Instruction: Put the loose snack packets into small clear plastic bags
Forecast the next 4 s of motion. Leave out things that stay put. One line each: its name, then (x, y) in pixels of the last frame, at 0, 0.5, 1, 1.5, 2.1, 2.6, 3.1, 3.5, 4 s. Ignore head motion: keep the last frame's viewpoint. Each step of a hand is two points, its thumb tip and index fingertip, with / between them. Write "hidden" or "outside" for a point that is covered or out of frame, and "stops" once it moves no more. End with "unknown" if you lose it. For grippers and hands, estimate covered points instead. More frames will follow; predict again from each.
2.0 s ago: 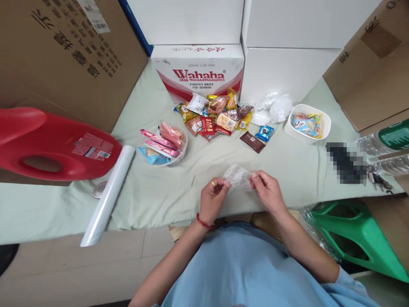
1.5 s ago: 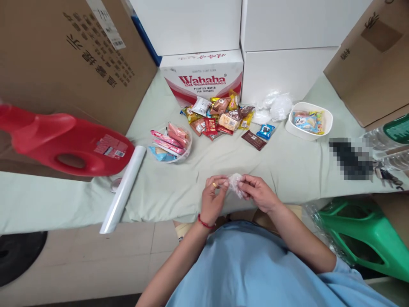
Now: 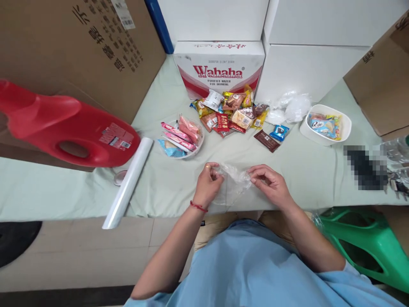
clear plastic wrap sheet: (233, 182) (236, 180) (239, 179) (240, 184) (247, 172) (242, 173) (252, 173) (243, 178) (243, 178)
beige cracker packet: (242, 120) (242, 120) (242, 120) (242, 120) (242, 120) (242, 120) (242, 120) (245, 115) (238, 171)
left hand: (224, 176)/(218, 167) (217, 166)/(213, 174) (210, 166)/(226, 173) (214, 170)/(229, 166) (211, 174)/(208, 172) (226, 170)/(227, 158) (225, 179)/(219, 161) stops
right hand: (253, 179)/(252, 180) (277, 187)/(277, 190) (254, 177)/(254, 160) (252, 172)/(253, 170) (262, 144)/(265, 144) (259, 180)/(251, 173) (269, 138)/(265, 135) (249, 126)/(250, 113) (242, 174)/(235, 163)

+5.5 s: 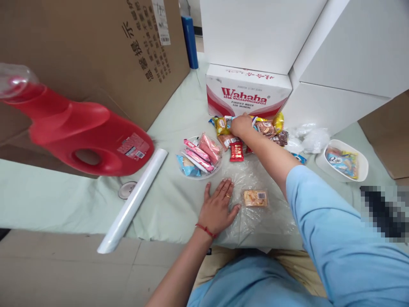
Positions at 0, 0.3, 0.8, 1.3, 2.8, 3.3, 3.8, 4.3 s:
clear plastic wrap sheet: (261, 205) (261, 205) (261, 205) (261, 205) (254, 206) (250, 189) (255, 189) (260, 193)
light blue snack packet: (229, 124) (239, 110) (251, 198) (249, 199) (255, 188) (265, 190) (262, 190) (260, 196)
left hand: (239, 205)/(235, 184) (239, 205)/(235, 184) (238, 205)/(235, 184) (232, 204)/(231, 183) (220, 202)/(224, 197) (225, 201)/(225, 194) (231, 218)/(243, 207) (247, 217)/(251, 218)
right hand: (229, 127)/(232, 126) (245, 112)/(245, 114) (261, 206)/(258, 204) (257, 209)/(254, 201) (267, 204)/(261, 195) (269, 200)/(265, 201) (266, 200)/(262, 200) (266, 205)/(262, 204)

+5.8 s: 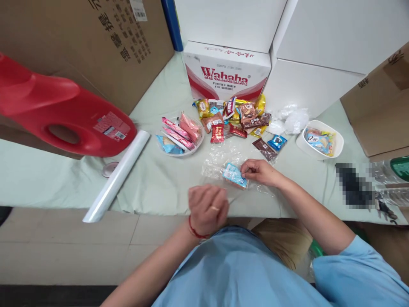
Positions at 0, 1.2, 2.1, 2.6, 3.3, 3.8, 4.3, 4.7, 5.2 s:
clear plastic wrap sheet: (231, 171) (231, 174) (242, 180) (232, 176) (234, 173) (340, 128) (334, 130) (327, 132) (327, 132)
beige cracker packet: hidden hidden hidden hidden hidden (335, 128) (331, 130) (326, 132) (326, 132)
light blue snack packet: (235, 176) (235, 174) (236, 176) (231, 174) (230, 173) (357, 125) (346, 128) (337, 131) (337, 131)
clear plastic wrap sheet: hidden hidden hidden hidden hidden hidden hidden (286, 130) (256, 182)
left hand: (221, 190)/(224, 185) (215, 183)/(222, 181) (235, 198)/(244, 184) (233, 196)/(244, 187) (207, 194)/(214, 191) (213, 193)/(218, 191) (211, 194)/(217, 192) (211, 195)/(217, 192) (254, 187)/(249, 186)
right hand: (241, 176)/(242, 176) (239, 191)/(226, 180) (258, 190)/(254, 182) (242, 175)/(242, 177) (226, 181)/(226, 173) (343, 130)/(344, 124) unknown

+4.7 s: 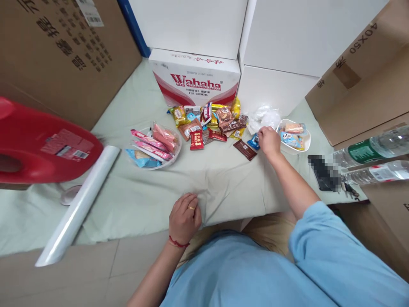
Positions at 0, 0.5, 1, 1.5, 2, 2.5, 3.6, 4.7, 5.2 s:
clear plastic wrap sheet: (262, 130) (238, 188) (231, 189) (235, 204) (238, 188) (237, 186) (227, 193) (208, 203) (202, 201)
left hand: (195, 205)/(202, 201) (236, 190)/(233, 190) (226, 191)/(226, 190) (218, 195)/(216, 200) (230, 201)/(231, 202) (223, 194)/(221, 197) (187, 178)/(188, 191) (177, 184)/(190, 188) (188, 179)/(194, 186)
right hand: (258, 134)/(257, 136) (239, 189)/(242, 189) (230, 196)/(232, 189) (245, 184)/(244, 184) (247, 178)/(247, 174) (237, 189)/(239, 191) (255, 183)/(252, 182) (205, 178)/(203, 179) (222, 178)/(216, 176)

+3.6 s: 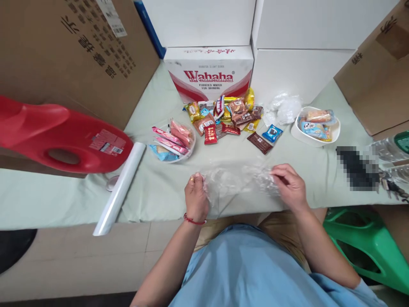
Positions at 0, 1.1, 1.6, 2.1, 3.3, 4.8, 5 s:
clear plastic wrap sheet: (238, 184) (219, 193) (212, 190) (232, 189) (218, 193) (225, 192) (225, 192)
orange-brown snack packet: (238, 107) (238, 107) (238, 107) (238, 107) (238, 107) (228, 146) (226, 176)
left hand: (201, 170)/(203, 182) (192, 175)/(204, 180) (202, 171)/(208, 178) (202, 174)/(214, 174) (189, 195)/(181, 179) (223, 190)/(217, 172) (214, 188)/(212, 171)
right hand: (270, 176)/(267, 175) (218, 170)/(216, 172) (234, 170)/(228, 168) (218, 178)/(219, 181) (228, 185)/(226, 189) (235, 138)/(239, 141) (232, 171)/(238, 174)

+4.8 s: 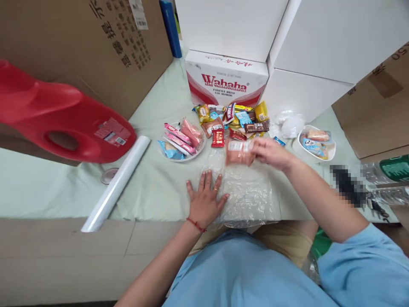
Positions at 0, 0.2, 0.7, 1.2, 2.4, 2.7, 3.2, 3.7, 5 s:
clear plastic wrap sheet: (246, 192) (246, 192) (246, 192) (243, 183) (230, 178) (217, 178) (237, 181) (233, 180) (319, 146)
orange-brown snack packet: (240, 153) (232, 180) (237, 184) (237, 184) (231, 181) (227, 178) (233, 182) (231, 179) (318, 146)
left hand: (225, 194)/(221, 176) (218, 191)/(217, 175) (195, 195)/(208, 183) (199, 213)/(213, 195) (222, 182)/(224, 179) (193, 177)/(195, 172) (232, 187)/(237, 183) (229, 194)/(237, 184) (207, 201)/(212, 195)
right hand: (247, 145)/(249, 149) (237, 177)/(243, 181) (251, 218)/(248, 205) (250, 176)/(251, 178) (231, 170)/(223, 170) (230, 192)/(218, 189) (236, 201)/(230, 198) (244, 178)/(243, 178) (324, 144)/(324, 143)

